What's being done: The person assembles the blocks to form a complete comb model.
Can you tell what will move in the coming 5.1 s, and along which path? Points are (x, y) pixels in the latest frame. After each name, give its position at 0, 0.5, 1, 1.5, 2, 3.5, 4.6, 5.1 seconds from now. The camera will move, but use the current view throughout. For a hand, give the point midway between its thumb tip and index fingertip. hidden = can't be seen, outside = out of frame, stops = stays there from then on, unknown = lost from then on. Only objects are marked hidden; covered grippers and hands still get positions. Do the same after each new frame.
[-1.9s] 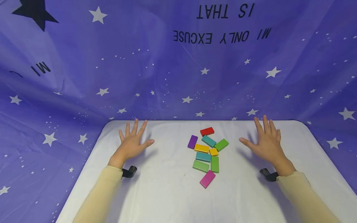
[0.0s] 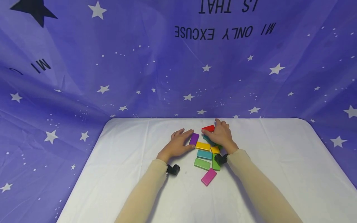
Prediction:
purple rectangular block: (194, 139) (194, 140) (192, 139) (180, 136) (175, 136) stops
red rectangular block: (209, 129) (208, 129) (208, 129) (208, 129) (208, 128) (187, 121) (178, 125) (177, 125)
left hand: (193, 139) (195, 140) (192, 139) (180, 137) (175, 137) stops
right hand: (209, 125) (209, 129) (209, 130) (209, 130) (209, 129) (185, 122) (178, 125) (177, 125)

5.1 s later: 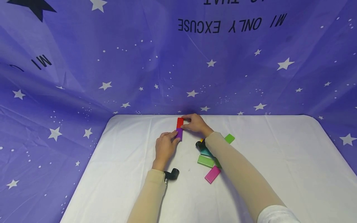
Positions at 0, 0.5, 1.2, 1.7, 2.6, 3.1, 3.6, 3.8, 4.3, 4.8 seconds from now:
long yellow block: (203, 141) (203, 141) (203, 141) (203, 141) (205, 142) (205, 142) (204, 140) (202, 139) (194, 141) (189, 143)
left hand: (177, 134) (177, 135) (174, 127) (177, 127) (179, 130) stops
right hand: (180, 122) (180, 122) (192, 119) (204, 133) (205, 144) (203, 143) (201, 140) (199, 140) (191, 142) (186, 145)

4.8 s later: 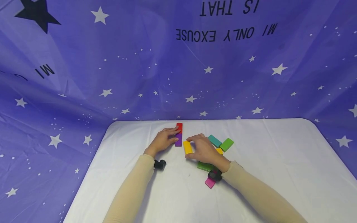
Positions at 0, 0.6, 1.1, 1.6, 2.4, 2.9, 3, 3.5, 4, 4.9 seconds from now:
long yellow block: (188, 147) (183, 150) (181, 151) stops
right hand: (185, 149) (180, 151) (178, 153) (180, 154) (177, 153) (182, 149) (186, 147) (207, 143) (218, 150) (216, 151)

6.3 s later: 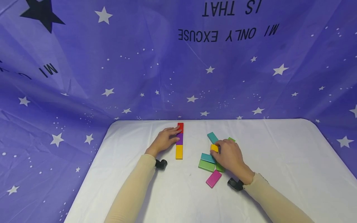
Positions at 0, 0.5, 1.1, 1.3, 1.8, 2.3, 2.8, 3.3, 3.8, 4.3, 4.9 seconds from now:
small yellow square block: (214, 148) (207, 149) (195, 154) (192, 156) (184, 161) (180, 163) stops
right hand: (213, 149) (206, 150) (193, 156) (190, 157) (181, 162) (178, 164) (178, 164) (178, 164) (179, 164) (186, 157) (207, 143)

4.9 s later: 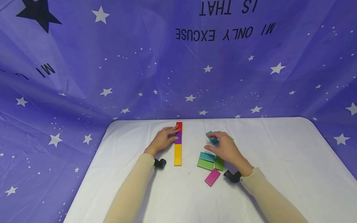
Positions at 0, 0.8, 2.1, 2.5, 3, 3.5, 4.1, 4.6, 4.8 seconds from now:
teal rectangular block: (212, 138) (212, 137) (212, 138) (212, 138) (210, 138) (205, 144) (195, 154) (187, 163) (184, 166)
right hand: (205, 142) (212, 138) (211, 138) (211, 138) (209, 139) (203, 144) (193, 155) (185, 164) (182, 167)

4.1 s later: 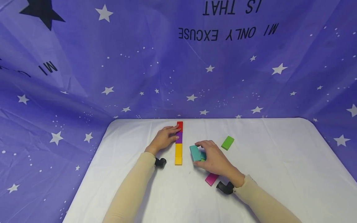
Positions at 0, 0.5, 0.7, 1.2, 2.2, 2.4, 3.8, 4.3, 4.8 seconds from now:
teal rectangular block: (196, 154) (188, 163) (184, 165) (182, 170) (179, 173) stops
right hand: (194, 154) (186, 164) (183, 166) (179, 171) (177, 175) (177, 176) (199, 156) (216, 145) (227, 140)

